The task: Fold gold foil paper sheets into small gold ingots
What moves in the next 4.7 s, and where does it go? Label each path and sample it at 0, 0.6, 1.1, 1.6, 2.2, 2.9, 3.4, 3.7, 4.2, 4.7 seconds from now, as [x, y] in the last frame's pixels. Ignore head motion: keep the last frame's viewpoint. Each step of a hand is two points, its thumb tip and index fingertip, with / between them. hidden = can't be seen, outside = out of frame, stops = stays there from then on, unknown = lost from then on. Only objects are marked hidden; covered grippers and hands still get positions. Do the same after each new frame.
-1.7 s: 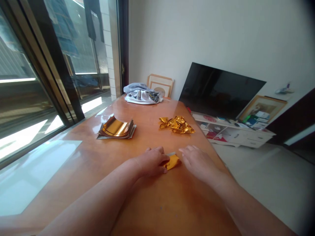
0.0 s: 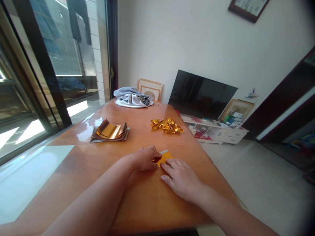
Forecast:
left hand: [157, 167]/[157, 165] [156, 167]/[157, 164] [157, 166]/[157, 164] [158, 157]/[160, 159] [156, 158]/[158, 155] [158, 160]/[158, 164] [161, 159]/[161, 160] [161, 159]/[161, 161] [160, 159]/[160, 162] [159, 159]/[160, 163]
right hand: [163, 176]/[162, 166] [176, 165]/[176, 163] [168, 153]/[168, 157] [168, 154]/[164, 151] [170, 154]/[169, 154] [173, 153]/[170, 155] [173, 153]/[167, 149] [173, 161]/[164, 154] [177, 157]/[172, 156] [170, 160]/[167, 162]

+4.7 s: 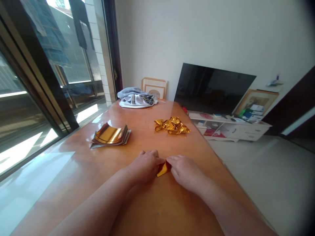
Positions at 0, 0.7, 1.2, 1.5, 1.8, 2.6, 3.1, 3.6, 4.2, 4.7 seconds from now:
folded gold foil sheet: [164, 168] [162, 167] [162, 167] [161, 167] [158, 168] [158, 169] [159, 168] [159, 163] stops
left hand: [159, 166]/[161, 170] [145, 159]/[149, 163] [150, 170]/[157, 173] [149, 170]/[156, 173] [148, 169]/[156, 172] [151, 168]/[154, 171] [151, 167]/[155, 170] [154, 168]/[155, 168] [149, 163]/[152, 167] [149, 163]/[152, 166]
right hand: [173, 166]/[169, 168] [174, 167]/[168, 167] [173, 165]/[168, 166] [169, 166]/[166, 167] [162, 175]/[161, 173] [161, 174]/[161, 173] [160, 177]/[161, 173] [160, 170]/[160, 169] [162, 166]/[162, 169] [162, 162]/[163, 166]

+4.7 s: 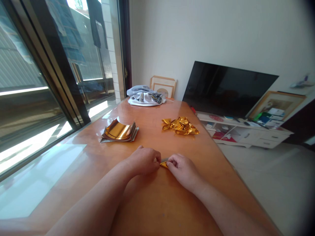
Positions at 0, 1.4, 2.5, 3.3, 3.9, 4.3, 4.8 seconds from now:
folded gold foil sheet: [164, 164] [166, 163] [166, 163] [170, 164] [166, 164] [169, 162] [173, 164]
left hand: [156, 162]/[159, 166] [160, 161]/[158, 165] [162, 161]/[158, 164] [163, 162]/[170, 165] stops
right hand: [170, 162]/[170, 167] [171, 162]/[172, 165] [171, 162]/[172, 164] [175, 161]/[174, 161] [172, 173]/[166, 171] [170, 176]/[166, 168] [179, 183]/[175, 174]

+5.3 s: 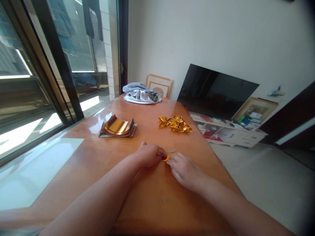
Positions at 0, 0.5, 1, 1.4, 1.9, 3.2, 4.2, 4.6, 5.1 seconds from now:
folded gold foil sheet: [169, 156] [166, 156] [166, 155] [169, 156] [172, 156] [172, 153] [175, 153] stops
left hand: [162, 157]/[167, 159] [159, 157]/[167, 159] [159, 158]/[167, 159] [160, 156]/[166, 159] [162, 157]/[166, 159] [166, 159]/[171, 159] [170, 162]/[175, 160] [172, 161]/[175, 161] [176, 155]/[174, 158]
right hand: [174, 167]/[167, 166] [170, 165]/[164, 164] [169, 165]/[160, 161] [176, 169]/[168, 166] [182, 154]/[177, 152] [174, 153]/[177, 152] [178, 152]/[178, 151] [182, 156]/[180, 157] [183, 163]/[179, 161]

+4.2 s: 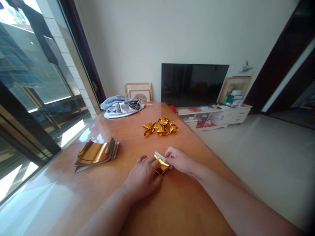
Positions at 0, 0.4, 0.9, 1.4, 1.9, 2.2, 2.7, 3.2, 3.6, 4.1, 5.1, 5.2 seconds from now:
left hand: [158, 176]/[163, 172] [159, 175]/[163, 173] [162, 166]/[162, 170] [161, 162]/[158, 167] [152, 166]/[155, 163] [155, 165]/[157, 165] [157, 164]/[165, 164] [157, 166]/[167, 164] [157, 166]/[166, 165] [158, 166]/[165, 165] [155, 166]/[165, 166] [155, 166]/[165, 166]
right hand: [166, 161]/[166, 159] [171, 164]/[168, 165] [174, 171]/[169, 170] [167, 167]/[169, 169] [167, 166]/[168, 168] [168, 166]/[169, 168] [167, 166]/[170, 168] [167, 164]/[170, 167] [168, 164]/[170, 167] [169, 164]/[171, 167] [170, 167]/[163, 167] [169, 167]/[162, 168]

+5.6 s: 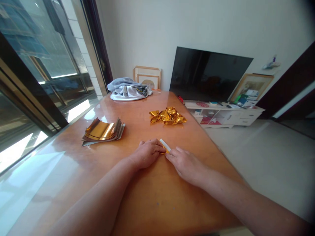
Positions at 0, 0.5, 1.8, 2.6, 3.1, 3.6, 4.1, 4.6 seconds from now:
right hand: [173, 160]/[166, 158] [172, 160]/[164, 157] [167, 157]/[159, 154] [175, 157]/[163, 154] [173, 157]/[162, 157] [179, 160]/[168, 158] [182, 162]/[172, 159] [183, 164]/[174, 160]

